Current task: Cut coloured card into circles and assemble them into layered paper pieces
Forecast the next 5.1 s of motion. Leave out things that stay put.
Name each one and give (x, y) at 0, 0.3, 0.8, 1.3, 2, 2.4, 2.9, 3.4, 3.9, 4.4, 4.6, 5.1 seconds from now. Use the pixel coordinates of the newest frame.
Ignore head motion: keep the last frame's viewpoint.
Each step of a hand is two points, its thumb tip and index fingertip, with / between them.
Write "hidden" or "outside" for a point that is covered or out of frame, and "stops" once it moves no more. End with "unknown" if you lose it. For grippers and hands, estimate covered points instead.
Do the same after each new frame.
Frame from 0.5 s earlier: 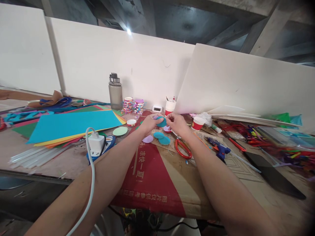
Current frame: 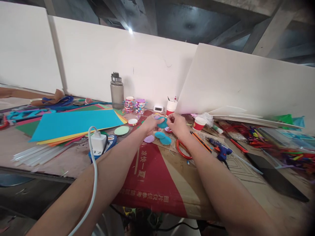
layered teal, purple and green card circle piece: (161, 121) (161, 119) (160, 117) (163, 114) (161, 116) (162, 114) (159, 112) (158, 111) (152, 108) (155, 111) stops
scissors with red and yellow handles: (180, 144) (180, 144) (180, 144) (180, 144) (180, 144) (179, 141) (187, 135) (184, 138) (187, 123) (188, 127) stops
left hand: (168, 119)/(165, 118) (167, 116)/(164, 115) (168, 117)/(164, 115) (166, 113)/(163, 111) (166, 114)/(163, 113) (168, 113)/(163, 111) (165, 111)/(160, 110) (162, 109)/(158, 109) (157, 106)/(151, 107) (160, 109)/(154, 112) stops
right hand: (168, 121)/(167, 121) (168, 117)/(167, 117) (166, 117)/(165, 118) (169, 114)/(168, 114) (171, 110)/(168, 117) (180, 143)/(182, 140) (187, 141)/(187, 132) (188, 144)/(186, 133) (188, 133)/(186, 120) (187, 136)/(185, 123) stops

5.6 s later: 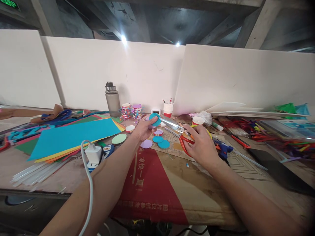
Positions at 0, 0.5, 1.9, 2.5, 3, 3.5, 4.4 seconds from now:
scissors with red and yellow handles: (182, 132) (184, 131) (183, 145) stops
blue hot glue gun: (223, 147) (223, 147) (221, 144) (187, 111) (185, 117) (185, 118) (183, 119)
right hand: (186, 139)/(183, 126) (185, 138)/(183, 127) (218, 141)/(223, 140) (182, 121)/(187, 116) (181, 127)/(183, 123) (182, 128)/(182, 119) (182, 129)/(181, 119)

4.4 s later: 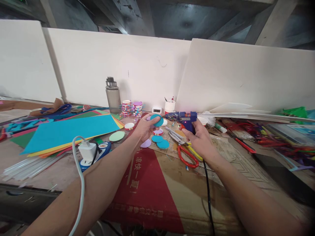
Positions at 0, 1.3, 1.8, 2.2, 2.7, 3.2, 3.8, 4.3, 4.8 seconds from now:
left hand: (162, 118)/(157, 117) (156, 119)/(154, 119) (155, 118)/(152, 118) (155, 119)/(152, 118) (160, 119)/(154, 118) (161, 120)/(156, 117) (160, 117)/(156, 116) stops
right hand: (183, 129)/(182, 119) (183, 128)/(183, 121) (182, 129)/(181, 121) (182, 129)/(181, 121) (184, 128)/(188, 126) (181, 130)/(185, 129) (183, 128)/(183, 123) (183, 127)/(185, 126) (183, 129)/(183, 124)

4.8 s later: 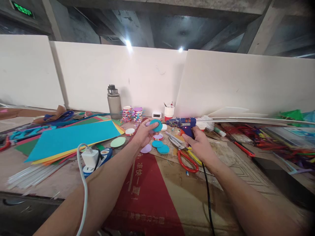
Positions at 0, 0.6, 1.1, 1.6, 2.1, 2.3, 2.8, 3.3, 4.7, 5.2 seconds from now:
layered teal, purple and green card circle piece: (155, 125) (153, 122) (153, 123) (168, 132) (171, 135) (171, 135) (171, 135) (172, 136) (170, 134) (171, 131)
blue hot glue gun: (185, 124) (221, 136) (225, 150) stops
left hand: (160, 123)/(156, 122) (157, 119)/(152, 119) (158, 119)/(154, 119) (173, 129)/(167, 128) (178, 133)/(173, 132) (178, 133)/(174, 132) (178, 132)/(173, 131) (179, 132)/(174, 132) (175, 129)/(171, 130) (174, 130)/(170, 128)
right hand: (183, 134)/(183, 129) (213, 139)/(214, 144) (184, 139)/(184, 142) (174, 132)/(173, 130) (178, 134)/(178, 135) (177, 135)/(178, 135) (177, 133)/(178, 134) (178, 133)/(180, 135) (175, 131)/(178, 133) (178, 131)/(175, 129)

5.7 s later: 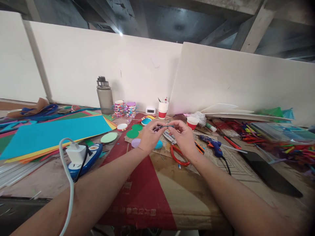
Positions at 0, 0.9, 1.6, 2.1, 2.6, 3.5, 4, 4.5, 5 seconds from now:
layered teal, purple and green card circle piece: (162, 127) (160, 125) (161, 127) (162, 127) (162, 129) (162, 129) (162, 129) (155, 124) (153, 124)
blue hot glue gun: (214, 144) (214, 144) (214, 144) (214, 144) (214, 144) (214, 144) (214, 144) (214, 144) (215, 137)
left hand: (167, 128)/(166, 127) (169, 127)/(167, 121) (170, 133)/(168, 124) (171, 134)/(168, 124) (172, 136)/(171, 124) (173, 138)/(171, 124) (172, 137)/(170, 125) (165, 128)/(160, 121) (164, 128)/(159, 121)
right hand: (168, 128)/(168, 126) (167, 125)/(168, 127) (168, 125)/(169, 129) (166, 126)/(169, 130) (167, 126)/(169, 130) (168, 132)/(171, 132) (170, 128)/(173, 133) (216, 141)/(218, 149) (212, 142)/(213, 141)

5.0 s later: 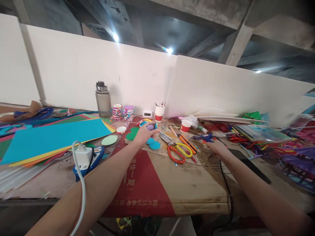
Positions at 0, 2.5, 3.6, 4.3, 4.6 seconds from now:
layered teal, purple and green card circle piece: (152, 127) (153, 128) (152, 128) (158, 132) (159, 130)
blue hot glue gun: (206, 138) (179, 128) (179, 129) hidden hidden
right hand: (204, 142)/(204, 142) (175, 138)/(176, 126) (175, 138)/(175, 127) unknown

